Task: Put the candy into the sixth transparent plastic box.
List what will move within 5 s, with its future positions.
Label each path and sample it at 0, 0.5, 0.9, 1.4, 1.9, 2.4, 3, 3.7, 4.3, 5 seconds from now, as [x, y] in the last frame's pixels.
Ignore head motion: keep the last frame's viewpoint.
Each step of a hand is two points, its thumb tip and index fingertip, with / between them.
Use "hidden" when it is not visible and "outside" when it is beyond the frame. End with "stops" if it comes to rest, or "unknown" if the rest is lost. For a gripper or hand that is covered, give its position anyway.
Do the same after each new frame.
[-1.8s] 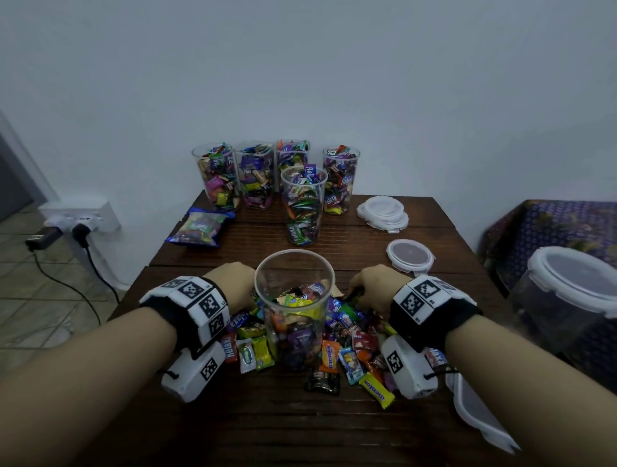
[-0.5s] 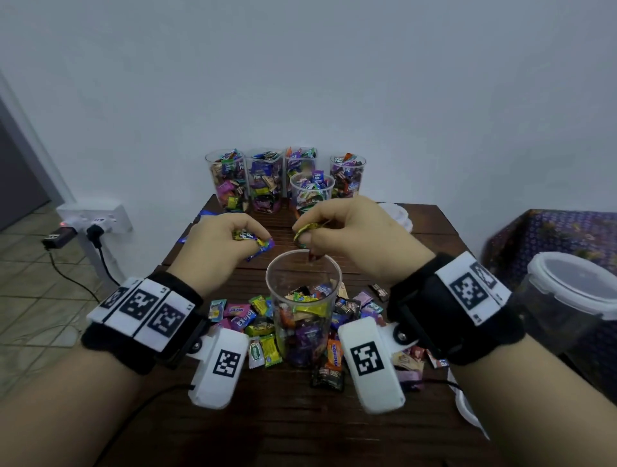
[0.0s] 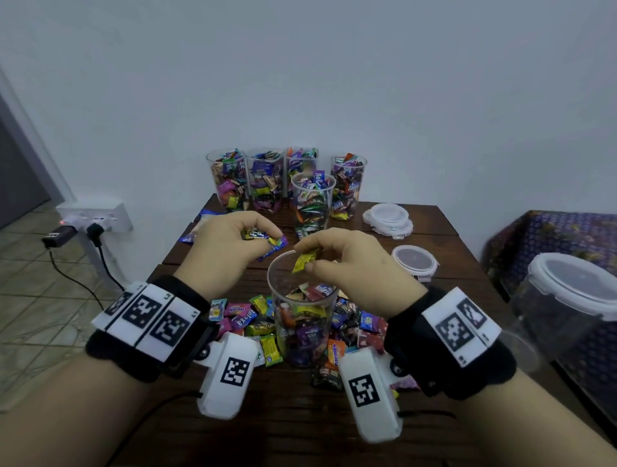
loose pile of wrapped candies: [355, 332] [355, 332] [355, 332] [355, 332] [355, 332] [355, 346] [354, 349] [355, 370] stops
handful of blue and yellow candies: [266, 242] [280, 236] [300, 265] hidden hidden hidden hidden hidden hidden hidden
handful of green and yellow candies: hidden hidden hidden hidden hidden hidden hidden [248, 302] [254, 250] [295, 239]
left hand: [280, 243]/[286, 238] [282, 241]/[293, 236] [303, 262]/[317, 256] [263, 252]/[266, 247] [246, 307]/[229, 284] [266, 360]/[272, 301] [249, 328]/[266, 310] [239, 304]/[250, 295] [253, 254]/[261, 245] [292, 251]/[302, 237]
right hand: [306, 259]/[291, 250] [294, 297]/[329, 229] [290, 313]/[313, 257] [292, 315]/[313, 258] [366, 306]/[379, 266] [359, 329]/[351, 288] [363, 325]/[344, 301] [376, 289]/[367, 296] [300, 258]/[287, 262] [293, 316]/[326, 235]

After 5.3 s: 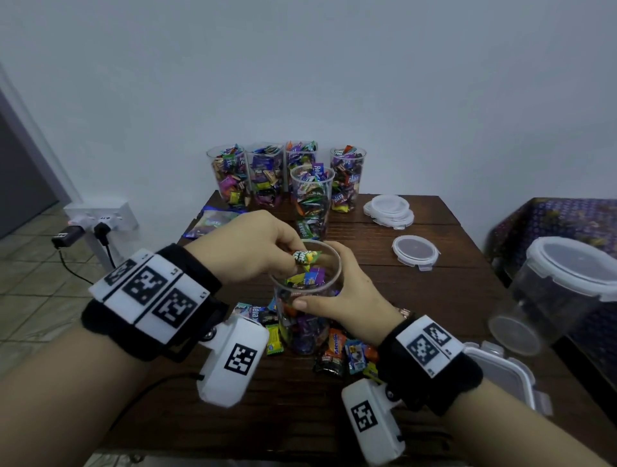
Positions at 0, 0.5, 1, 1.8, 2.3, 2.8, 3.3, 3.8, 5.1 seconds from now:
loose pile of wrapped candies: [347, 351] [347, 351] [347, 351] [344, 333] [354, 339] [358, 345] [348, 350] stops
handful of yellow, green and blue candies: hidden hidden hidden hidden hidden hidden [251, 257] [253, 227] [298, 254]
handful of dark and blue candies: hidden hidden hidden hidden hidden hidden [384, 275] [325, 224] hidden
left hand: [298, 268]/[310, 263] [306, 244]/[322, 234] [258, 300]/[278, 273] [277, 348]/[288, 315] [265, 328]/[273, 311] [260, 305]/[273, 301] [259, 264]/[265, 257] [264, 237]/[269, 226] [310, 257]/[325, 243]
right hand: [290, 304]/[313, 243] [294, 301]/[314, 243] [353, 316]/[348, 262] [333, 331]/[312, 291] [356, 322]/[335, 298] [374, 303]/[363, 311] [375, 258]/[366, 264] [315, 209]/[302, 213] [293, 300]/[311, 244]

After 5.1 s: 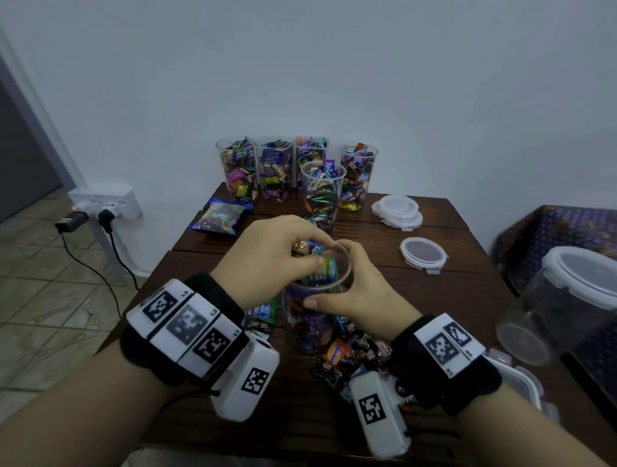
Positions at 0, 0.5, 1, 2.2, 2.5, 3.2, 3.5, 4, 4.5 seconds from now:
open clear round plastic box with candy: [311, 295] [307, 268] [307, 271] stops
loose pile of wrapped candies: [355, 352] [355, 352] [355, 352] [361, 356] [362, 354] [369, 359] stops
handful of green and blue candies: hidden hidden hidden hidden hidden [242, 243] [250, 215] [264, 217] [299, 214]
handful of brown and green candies: hidden hidden hidden hidden hidden [380, 266] [344, 208] [310, 233] hidden
left hand: [323, 256]/[339, 243] [269, 249]/[274, 233] [264, 314]/[253, 284] [255, 316]/[266, 310] [258, 302]/[269, 304] [248, 248]/[259, 242] [256, 222]/[269, 214] [266, 222]/[280, 212] [296, 218]/[313, 208]
right hand: [303, 299]/[323, 242] [295, 268]/[323, 227] [349, 294]/[347, 259] [378, 324]/[350, 308] [379, 316]/[356, 310] [391, 258]/[380, 258] [353, 201]/[341, 196] [320, 232]/[304, 215] [295, 271]/[322, 223]

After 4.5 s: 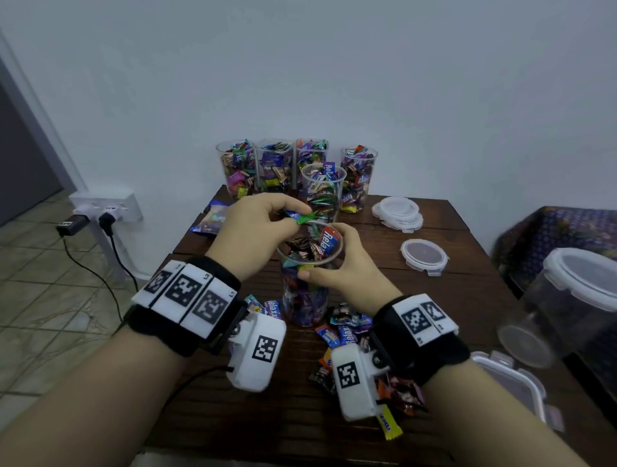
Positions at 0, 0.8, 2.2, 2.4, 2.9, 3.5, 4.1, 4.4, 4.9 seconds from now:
loose pile of wrapped candies: [347, 332] [347, 332] [372, 353] [372, 353] [373, 354] [352, 340] stops
handful of purple and blue candies: hidden hidden hidden hidden hidden hidden [290, 269] [271, 251] [258, 240]
handful of dark red candies: hidden hidden hidden hidden hidden [391, 312] [381, 264] [340, 222] [307, 228]
left hand: [297, 220]/[314, 211] [264, 252]/[273, 238] [348, 384]/[366, 317] [347, 349]/[352, 332] [340, 326]/[344, 328] [342, 308]/[356, 307] [295, 269]/[312, 267] [273, 243]/[283, 246] [261, 231]/[269, 235]
right hand: [296, 274]/[322, 225] [306, 275]/[325, 232] [397, 403]/[358, 322] [387, 376]/[353, 321] [379, 335]/[361, 328] [387, 314]/[375, 305] [368, 268]/[357, 255] [326, 229]/[316, 217] [292, 235]/[283, 214]

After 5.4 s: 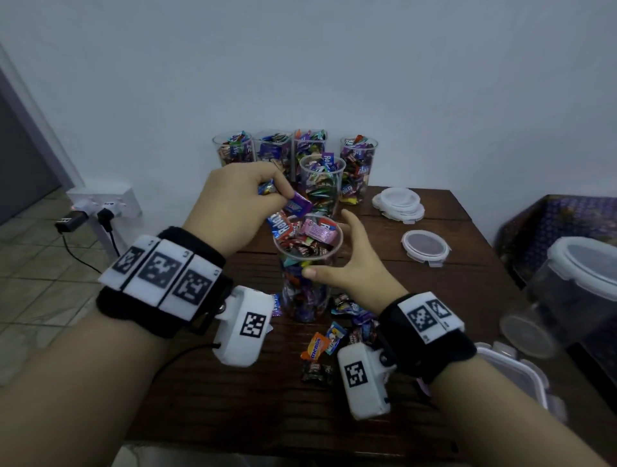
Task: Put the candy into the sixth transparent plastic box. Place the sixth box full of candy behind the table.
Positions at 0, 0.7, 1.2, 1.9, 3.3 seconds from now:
open clear round plastic box with candy: [307, 268] [308, 266] [310, 271] [311, 269] [277, 203]
left hand: [287, 196]/[297, 196] [305, 216]/[308, 209] [325, 236]/[334, 229] [317, 231]/[312, 207] [290, 183]/[249, 153]
right hand: [294, 270]/[333, 207] [294, 269]/[319, 223] [312, 277]/[327, 232] [360, 299]/[374, 272] [363, 305]/[377, 280]

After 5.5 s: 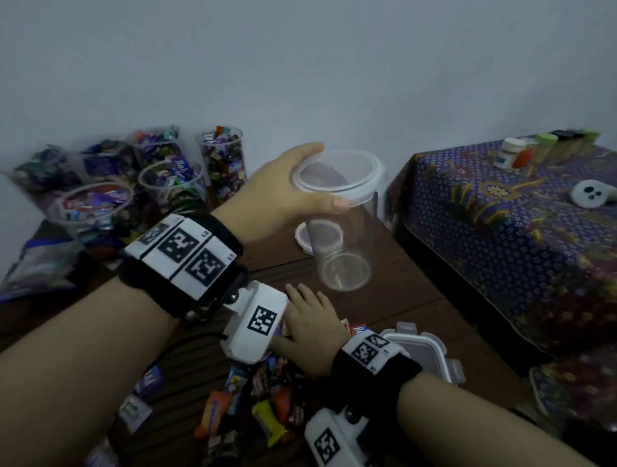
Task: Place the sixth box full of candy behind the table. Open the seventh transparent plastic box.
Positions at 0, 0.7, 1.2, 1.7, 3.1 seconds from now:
empty clear plastic box with white clip lid: [341, 220] [163, 338] [161, 346] [168, 339] [161, 343]
left hand: [341, 205]/[325, 143] [148, 359]/[120, 252] [117, 360]/[87, 264] [86, 331]/[96, 365] [109, 299]/[79, 344]
right hand: [221, 321]/[240, 285] [263, 335]/[276, 292] [246, 327]/[262, 283] [143, 263]/[148, 267] [148, 357]/[160, 317]

